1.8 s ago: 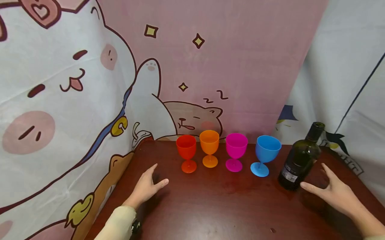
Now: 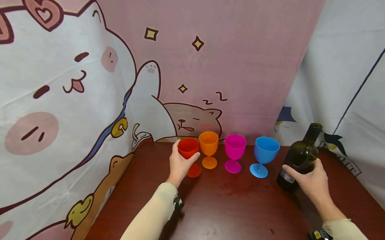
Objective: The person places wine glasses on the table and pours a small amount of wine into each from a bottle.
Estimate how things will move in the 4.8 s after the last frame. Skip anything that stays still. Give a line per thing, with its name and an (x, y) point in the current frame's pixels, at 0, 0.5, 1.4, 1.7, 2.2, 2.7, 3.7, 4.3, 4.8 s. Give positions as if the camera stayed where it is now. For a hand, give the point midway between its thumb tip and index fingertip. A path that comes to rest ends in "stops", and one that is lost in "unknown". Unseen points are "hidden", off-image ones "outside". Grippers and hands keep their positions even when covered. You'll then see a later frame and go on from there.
red plastic goblet: (189, 154) (209, 165) (215, 168) stops
dark green wine bottle: (300, 159) (301, 159) (281, 150) (274, 150) (273, 154) (274, 156) (274, 155) (258, 164) (271, 153)
left hand: (194, 147) (214, 156) (220, 161) stops
right hand: (303, 161) (303, 160) (289, 153) (282, 151) (273, 154) (271, 156) (272, 156) (261, 165) (271, 158)

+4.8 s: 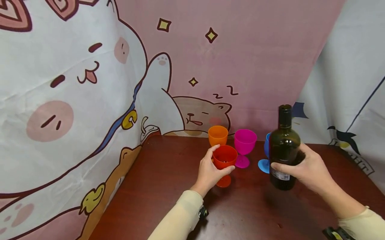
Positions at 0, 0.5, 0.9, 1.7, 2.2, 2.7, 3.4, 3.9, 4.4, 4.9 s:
red plastic goblet: (225, 163) (225, 164) (225, 164) (225, 164) (225, 163) (225, 163) (202, 154) (188, 144) stops
dark green wine bottle: (284, 150) (334, 159) (337, 160) (325, 158) (324, 157) stops
right hand: (284, 155) (333, 162) (339, 158) (326, 157) (330, 153) stops

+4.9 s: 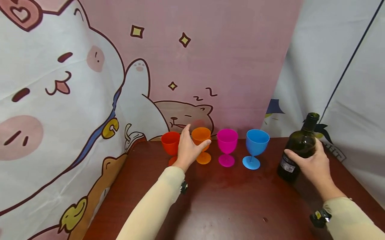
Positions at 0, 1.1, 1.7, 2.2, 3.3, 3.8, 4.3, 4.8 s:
orange plastic goblet: (202, 143) (201, 153) (208, 163) stops
dark green wine bottle: (298, 149) (299, 149) (299, 149) (299, 149) (268, 144) (260, 148) (263, 147) (265, 143)
left hand: (203, 132) (205, 145) (212, 154) stops
right hand: (306, 144) (305, 144) (303, 148) (304, 148) (273, 146) (260, 147) (259, 147) (261, 145)

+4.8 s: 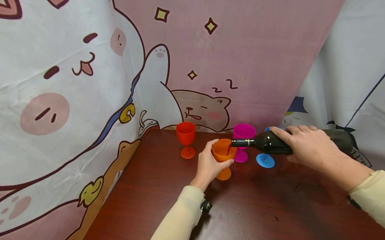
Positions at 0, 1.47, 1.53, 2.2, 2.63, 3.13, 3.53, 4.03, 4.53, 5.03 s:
orange plastic goblet: (224, 157) (224, 157) (224, 157) (224, 157) (225, 157) (224, 157) (224, 157) (224, 157) (225, 157) (215, 145)
dark green wine bottle: (289, 142) (268, 154) (266, 153) (341, 143) (346, 156) (336, 155) (331, 154) stops
left hand: (230, 150) (230, 150) (230, 150) (230, 150) (230, 150) (230, 150) (230, 150) (230, 151) (230, 150) (219, 138)
right hand: (284, 144) (268, 153) (266, 153) (339, 139) (354, 148) (341, 152) (335, 153) stops

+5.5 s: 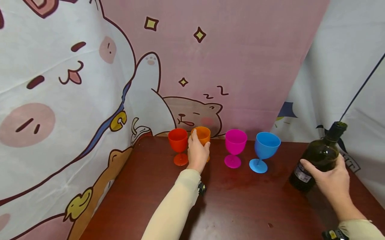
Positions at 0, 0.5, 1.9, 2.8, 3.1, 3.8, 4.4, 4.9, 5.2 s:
magenta plastic goblet: (235, 147) (235, 147) (233, 156) (229, 166) stops
dark green wine bottle: (318, 159) (318, 158) (317, 158) (317, 159) (316, 157) (299, 140) (284, 150) (288, 149) (291, 147)
left hand: (205, 135) (210, 138) (237, 148) (235, 158) stops
right hand: (323, 156) (324, 156) (322, 156) (323, 156) (320, 154) (303, 144) (282, 150) (281, 152) (283, 149)

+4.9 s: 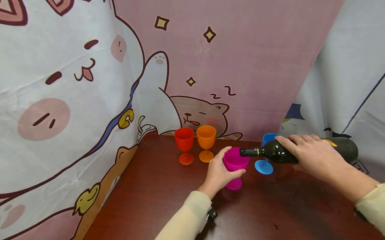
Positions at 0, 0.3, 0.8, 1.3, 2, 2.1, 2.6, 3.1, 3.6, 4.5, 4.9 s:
magenta plastic goblet: (236, 165) (235, 165) (235, 165) (235, 165) (235, 166) (235, 165) (236, 166) (236, 166) (236, 166) (237, 152) (235, 144)
dark green wine bottle: (296, 151) (300, 148) (304, 143) (303, 144) (283, 155) (295, 153) (349, 159) (345, 162) (341, 163) stops
left hand: (243, 159) (242, 158) (242, 158) (242, 158) (242, 158) (242, 158) (243, 159) (243, 159) (243, 159) (242, 145) (237, 137)
right hand: (289, 153) (292, 150) (296, 146) (294, 146) (283, 155) (296, 150) (355, 151) (344, 157) (347, 161) stops

